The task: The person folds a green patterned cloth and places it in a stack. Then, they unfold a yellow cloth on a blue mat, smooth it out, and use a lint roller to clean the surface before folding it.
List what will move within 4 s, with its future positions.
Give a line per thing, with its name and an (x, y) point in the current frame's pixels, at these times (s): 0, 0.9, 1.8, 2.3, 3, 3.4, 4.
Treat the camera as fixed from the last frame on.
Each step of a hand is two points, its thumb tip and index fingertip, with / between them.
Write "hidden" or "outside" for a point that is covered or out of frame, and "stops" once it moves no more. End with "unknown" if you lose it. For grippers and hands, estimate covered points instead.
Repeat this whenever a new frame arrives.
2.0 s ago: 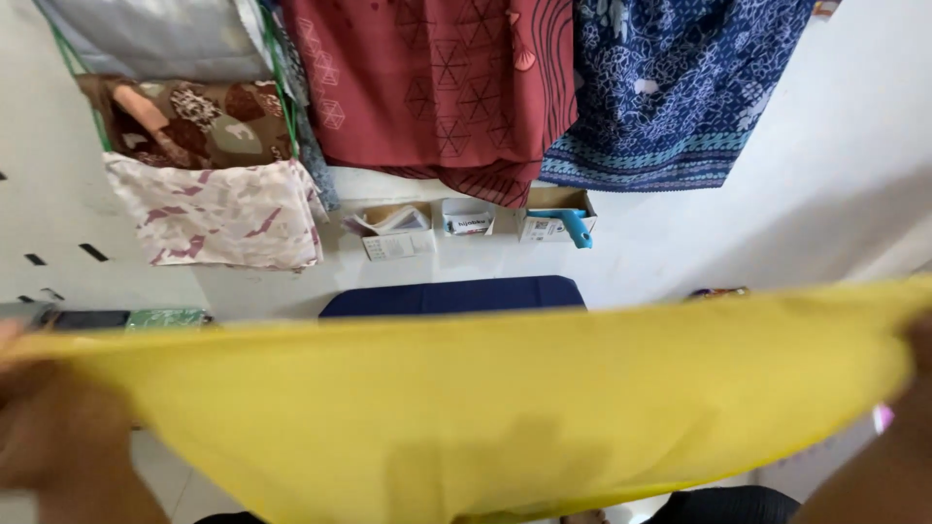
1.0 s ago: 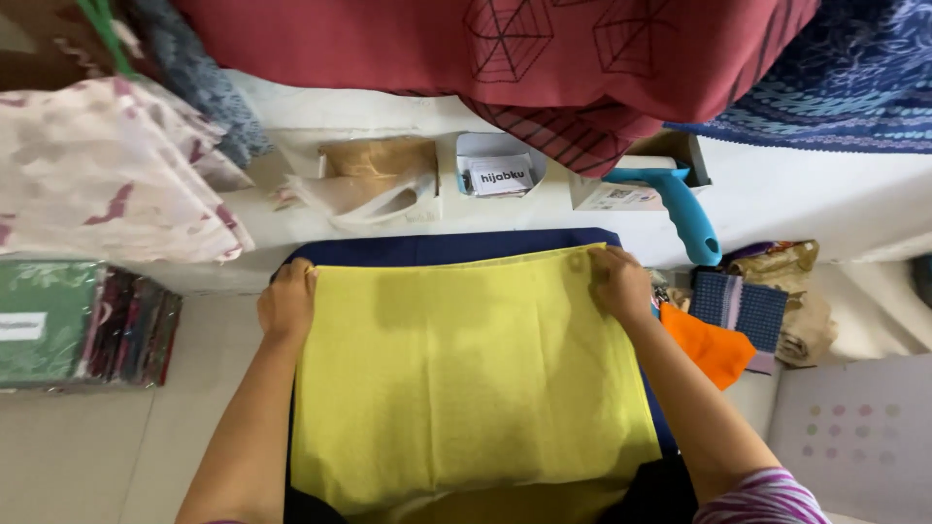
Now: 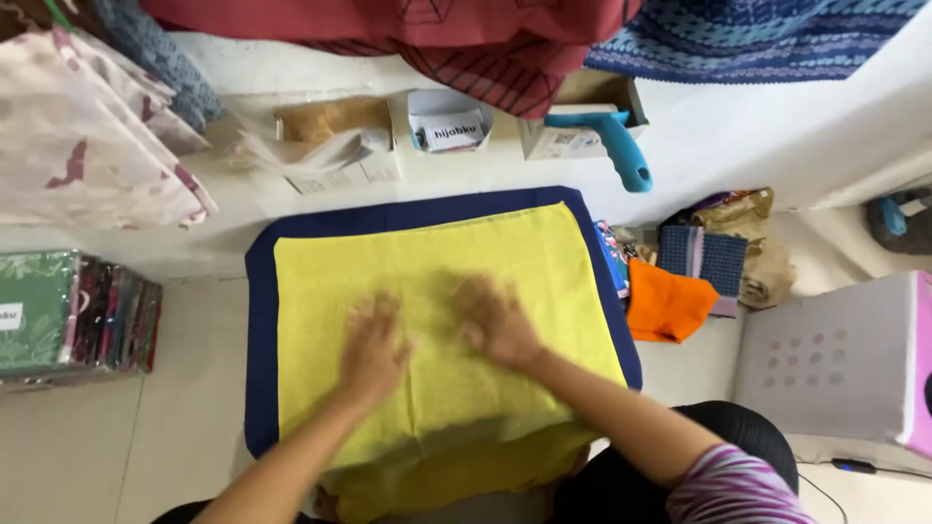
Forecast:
blue-handled lint roller: (607, 132) (607, 109) (324, 365) (585, 310) (413, 288) (556, 291) (482, 279)
left hand: (408, 339)/(390, 301) (204, 365)/(192, 327) (275, 370)/(275, 351) (338, 355)/(320, 318) (314, 364)/(292, 329) (314, 343)/(297, 313) (308, 338)/(285, 304)
right hand: (468, 324)/(460, 290) (613, 131)/(637, 101) (382, 357)/(336, 357) (624, 316)/(595, 306) (470, 299)/(426, 279) (598, 298)/(567, 283) (529, 309)/(497, 277)

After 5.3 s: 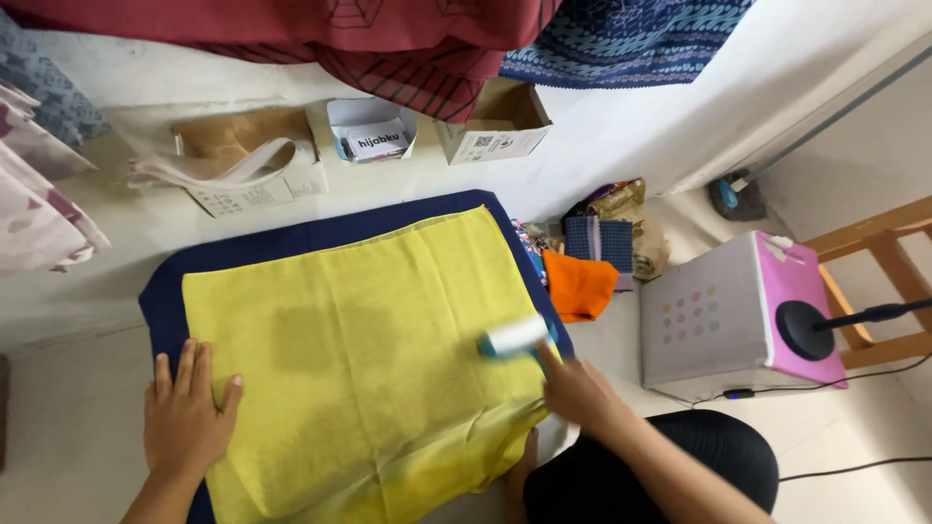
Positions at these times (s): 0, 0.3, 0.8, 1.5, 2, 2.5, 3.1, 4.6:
yellow cloth: (364, 364) (364, 364) (364, 364) (364, 364) (388, 356) (390, 351) (390, 364) (379, 338)
blue-handled lint roller: (524, 341) (472, 211) (553, 123) (532, 142) stops
left hand: (237, 383)/(201, 347) (237, 386)/(201, 347) (226, 388)/(189, 350) (236, 420)/(201, 382) outside outside/(239, 516) outside (187, 285)/(166, 280)
right hand: (554, 374)/(538, 338) (496, 246)/(485, 218) (606, 167)/(594, 128) (597, 196)/(595, 188) (562, 388)/(555, 380) (550, 390)/(544, 383) (555, 423)/(547, 414) (491, 212)/(492, 204)

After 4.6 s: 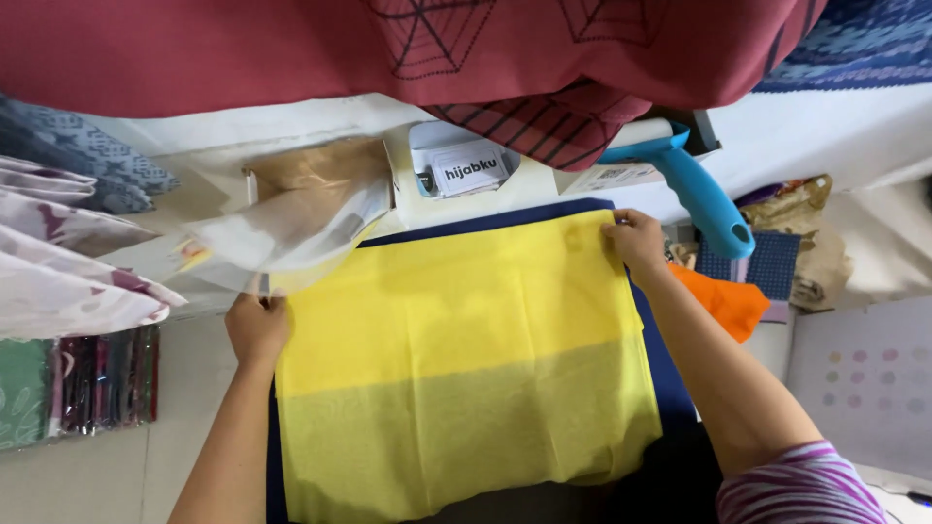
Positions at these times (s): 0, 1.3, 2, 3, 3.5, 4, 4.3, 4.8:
blue-handled lint roller: (673, 163) (673, 163) (673, 163) (681, 115) (424, 460) (548, 397) (574, 396) (486, 385)
left hand: (283, 293)/(267, 285) (314, 475)/(297, 478) (312, 519)/outside (302, 474)/(293, 429) (323, 494)/(297, 407) (320, 499)/(299, 410) (318, 500)/(297, 413) (326, 415)/(308, 393)
right hand: (606, 229)/(609, 218) (683, 415)/(690, 415) (702, 456)/(713, 448) (734, 127)/(727, 111) (462, 479)/(445, 466) (587, 415)/(569, 404) (610, 409)/(591, 399) (524, 399)/(508, 390)

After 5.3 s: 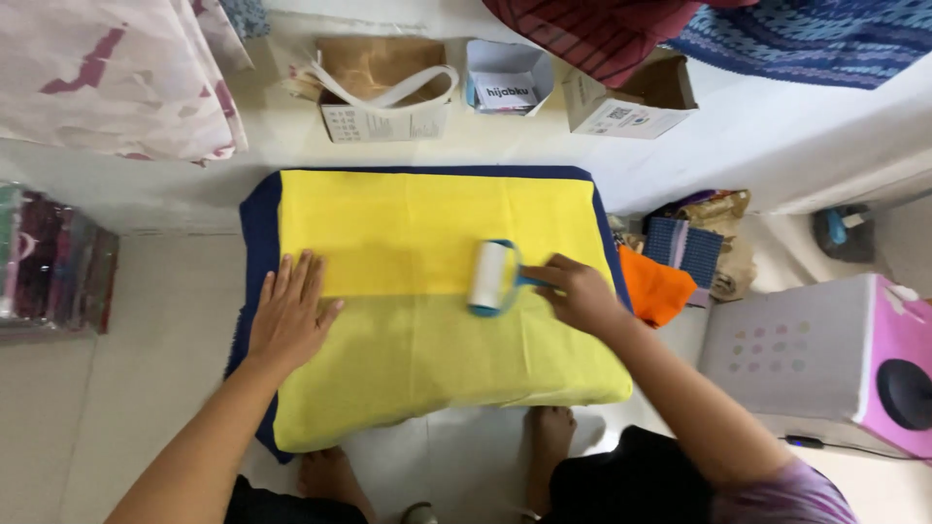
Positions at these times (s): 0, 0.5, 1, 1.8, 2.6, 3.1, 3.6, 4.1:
yellow cloth: (444, 295) (444, 295) (444, 295) (444, 295) (444, 295) (444, 295) (444, 295) (460, 275)
blue-handled lint roller: (505, 278) (521, 265) (477, 223) (540, 255) (606, 320) (643, 75) (660, 103) (660, 103)
left hand: (340, 299)/(319, 261) (336, 300)/(315, 260) (342, 303)/(321, 263) (344, 300)/(323, 260) (345, 299)/(322, 253) (336, 298)/(312, 252) (317, 325)/(290, 302) (300, 422)/(277, 430)
right hand: (536, 290)/(521, 274) (549, 280)/(535, 260) (502, 242)/(491, 221) (558, 279)/(555, 260) (639, 345)/(633, 317) (670, 97)/(674, 79) (689, 260)/(679, 260) (637, 371)/(635, 370)

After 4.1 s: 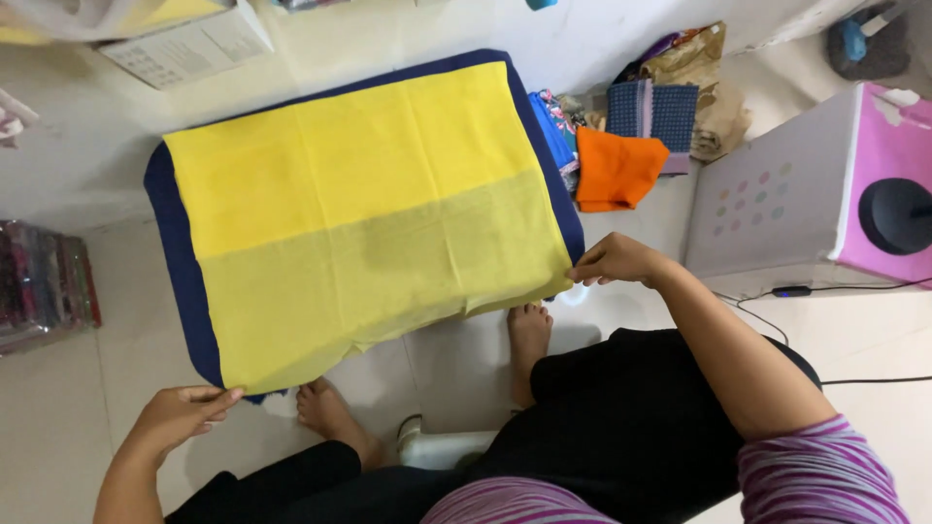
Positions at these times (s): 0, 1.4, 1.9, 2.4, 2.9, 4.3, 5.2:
yellow cloth: (371, 218) (361, 192) (372, 202) (364, 196) (359, 195) (355, 202) (355, 202)
blue-handled lint roller: (542, 3) (542, 3) (542, 3) (542, 3) (542, 3) (337, 153) (493, 197)
left hand: (239, 395)/(226, 405) (114, 207)/(111, 198) (182, 198)/(168, 181) (225, 278)/(191, 276) (202, 310)/(172, 287) (235, 315)/(201, 240) (231, 287)/(202, 244)
right hand: (573, 276)/(576, 276) (554, 92)/(555, 96) (522, 111)/(530, 106) (526, 194)/(541, 168) (532, 209)/(543, 185) (452, 163)/(423, 132) (540, 206)/(523, 194)

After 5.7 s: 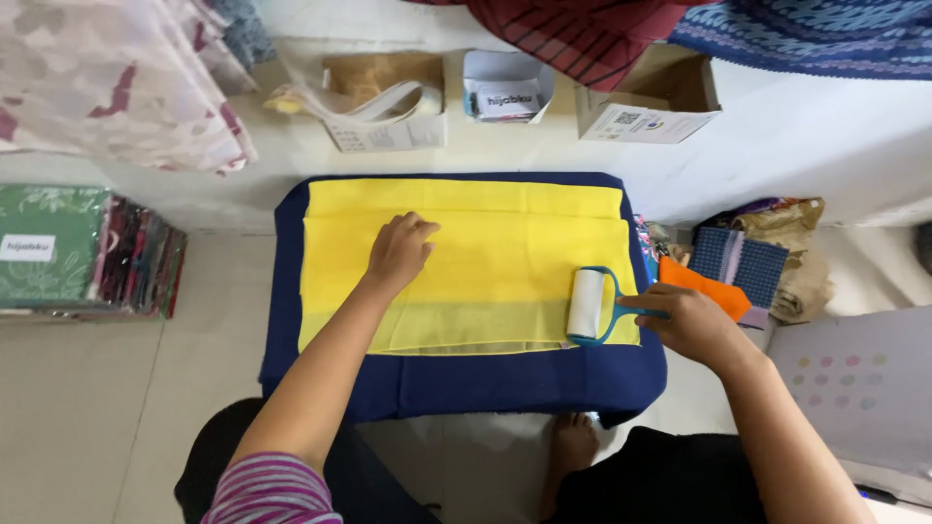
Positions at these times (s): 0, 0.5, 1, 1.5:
blue-handled lint roller: (604, 306) (606, 303) (603, 306) (449, 277)
left hand: (429, 246)/(435, 231) (427, 243)/(428, 241) (385, 213)/(389, 212) (294, 240)/(267, 214)
right hand: (639, 322)/(621, 304) (643, 319)/(625, 300) (638, 319)/(622, 303) (480, 292)/(462, 273)

